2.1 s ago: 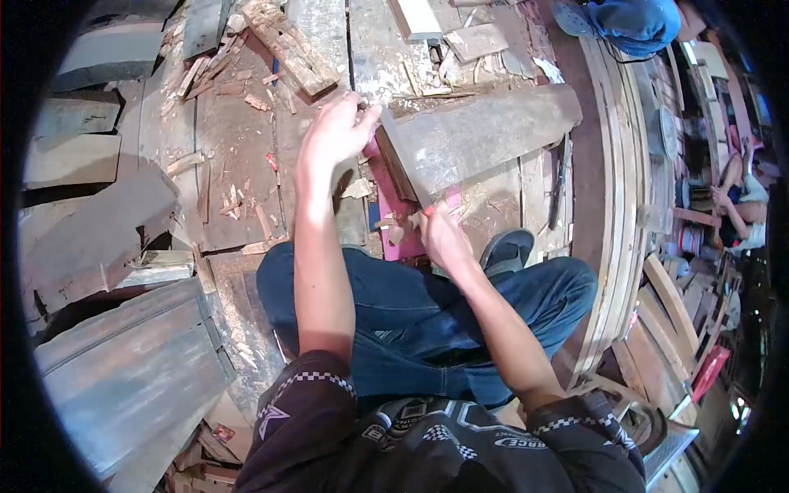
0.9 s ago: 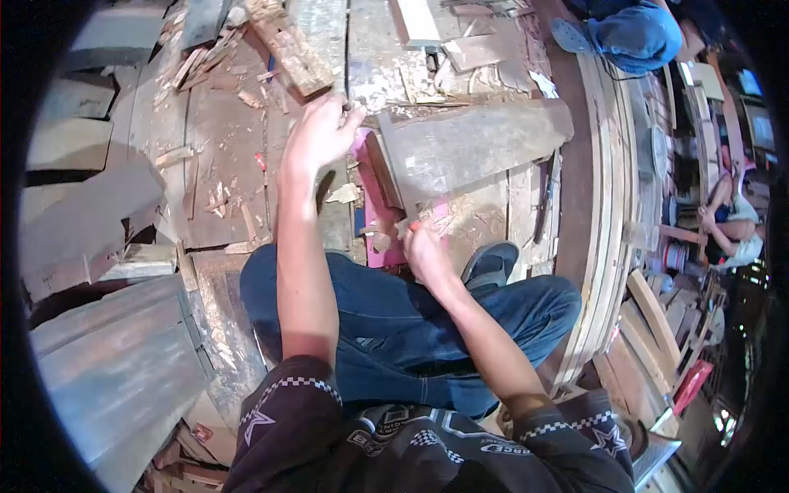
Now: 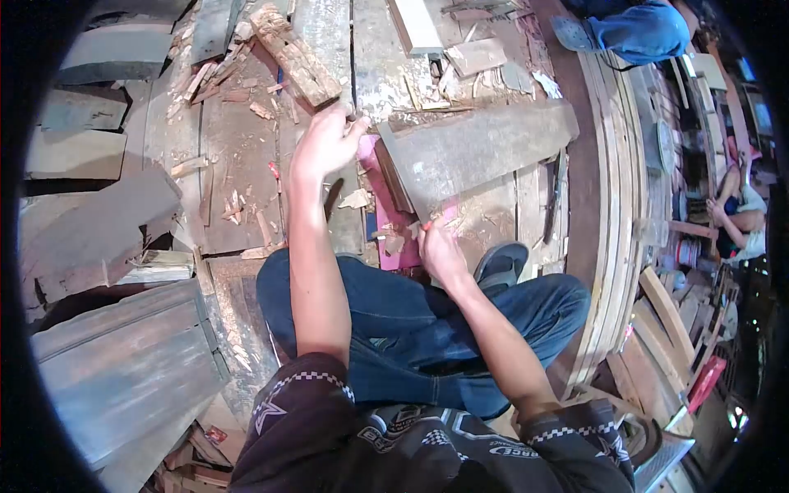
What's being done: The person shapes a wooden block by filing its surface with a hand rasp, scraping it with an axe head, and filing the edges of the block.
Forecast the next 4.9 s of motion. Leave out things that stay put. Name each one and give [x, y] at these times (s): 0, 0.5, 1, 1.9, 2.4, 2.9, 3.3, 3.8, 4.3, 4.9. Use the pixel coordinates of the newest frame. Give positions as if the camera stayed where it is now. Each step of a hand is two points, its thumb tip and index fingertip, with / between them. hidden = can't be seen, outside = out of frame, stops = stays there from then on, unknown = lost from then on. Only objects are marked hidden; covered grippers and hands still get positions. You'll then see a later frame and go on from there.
hand rasp with orange and black handle: [409, 191] [415, 203] [423, 208] [447, 193] [443, 193] [445, 196] [443, 196] [453, 196] [456, 193] [429, 194]
left hand: [367, 119]/[351, 112] [364, 122]/[351, 115] [360, 123]/[346, 105] [363, 122]/[351, 118] [370, 139]/[350, 133] [389, 170]/[372, 168] [388, 169]/[373, 167] [379, 152]/[362, 149] [370, 146]/[356, 140] [376, 145]/[361, 142]
right hand: [423, 230]/[434, 232] [429, 249]/[439, 249] [438, 252]/[449, 251] [487, 222]/[492, 216] [481, 222]/[493, 219] [479, 218]/[498, 219] [478, 217]/[494, 217] [495, 219]/[506, 210] [495, 219]/[501, 211] [470, 218]/[478, 210]

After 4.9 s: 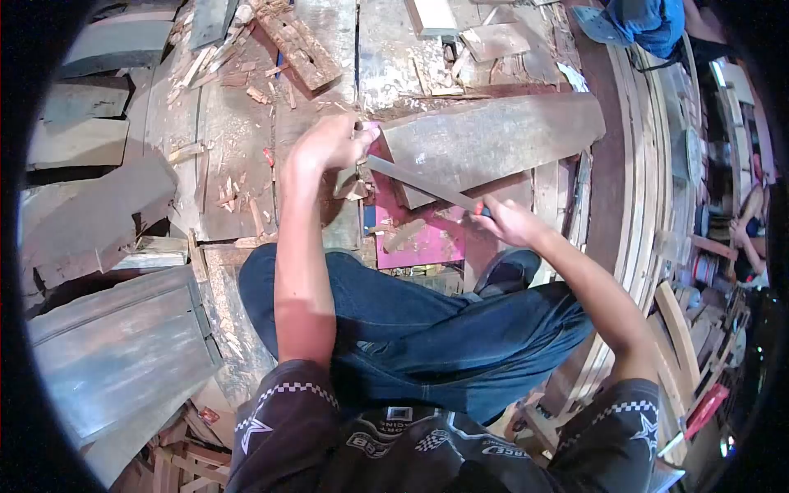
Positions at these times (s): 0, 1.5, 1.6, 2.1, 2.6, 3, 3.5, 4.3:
hand rasp with orange and black handle: [434, 189] [406, 166] [412, 188] [419, 198] [418, 191] [414, 184] [413, 188] [416, 196]
left hand: [370, 134]/[356, 129] [354, 112]/[342, 101] [354, 111]/[342, 99] [354, 117]/[337, 102] [354, 117]/[339, 107] [354, 115]/[336, 108] [355, 117]/[337, 103] [355, 119]/[341, 118]
right hand: [477, 219]/[488, 210] [419, 228]/[431, 224] [423, 244]/[435, 236] [427, 252]/[441, 246] [426, 240]/[436, 229] [425, 243]/[433, 202] [424, 246]/[432, 206] [435, 263]/[437, 215]

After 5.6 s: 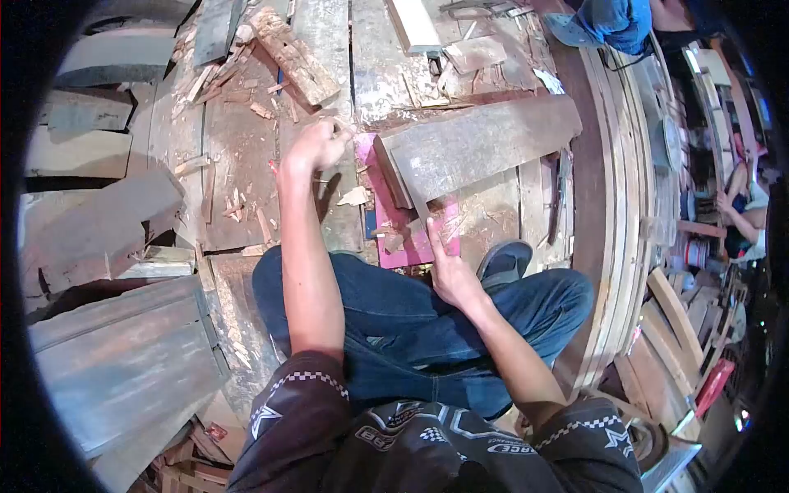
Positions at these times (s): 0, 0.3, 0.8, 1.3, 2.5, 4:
hand rasp with orange and black handle: [418, 202] [419, 201] [420, 201] [413, 184] [427, 191] [426, 187]
right hand: [439, 265]/[439, 219] [435, 262]/[437, 216] [439, 260]/[439, 214] [436, 244]/[433, 196] [448, 256]/[444, 209] [441, 251]/[441, 208]

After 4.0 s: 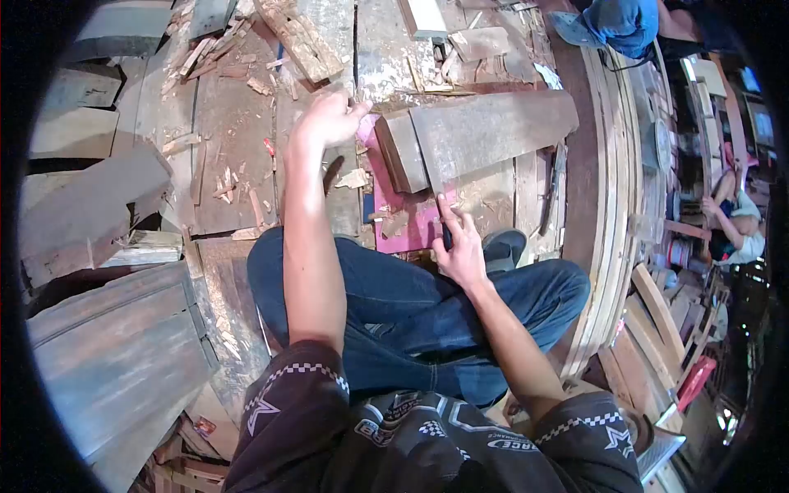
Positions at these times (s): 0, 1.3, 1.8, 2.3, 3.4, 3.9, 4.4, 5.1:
hand rasp with orange and black handle: [432, 171] [428, 174] [426, 164] [430, 176] [430, 156] [431, 167] [432, 176] [423, 156]
left hand: [365, 104]/[344, 98] [365, 105]/[346, 104] [366, 105]/[346, 106] [369, 109]/[347, 97] [380, 110]/[354, 97] [374, 107]/[351, 95] [361, 105]/[346, 102] [373, 107]/[354, 110]
right hand: [443, 237]/[447, 194] [442, 200]/[433, 231] [441, 193]/[439, 226] [446, 203]/[443, 242] [441, 182]/[433, 219] [442, 197]/[442, 236] [441, 209]/[438, 253] [436, 182]/[431, 218]

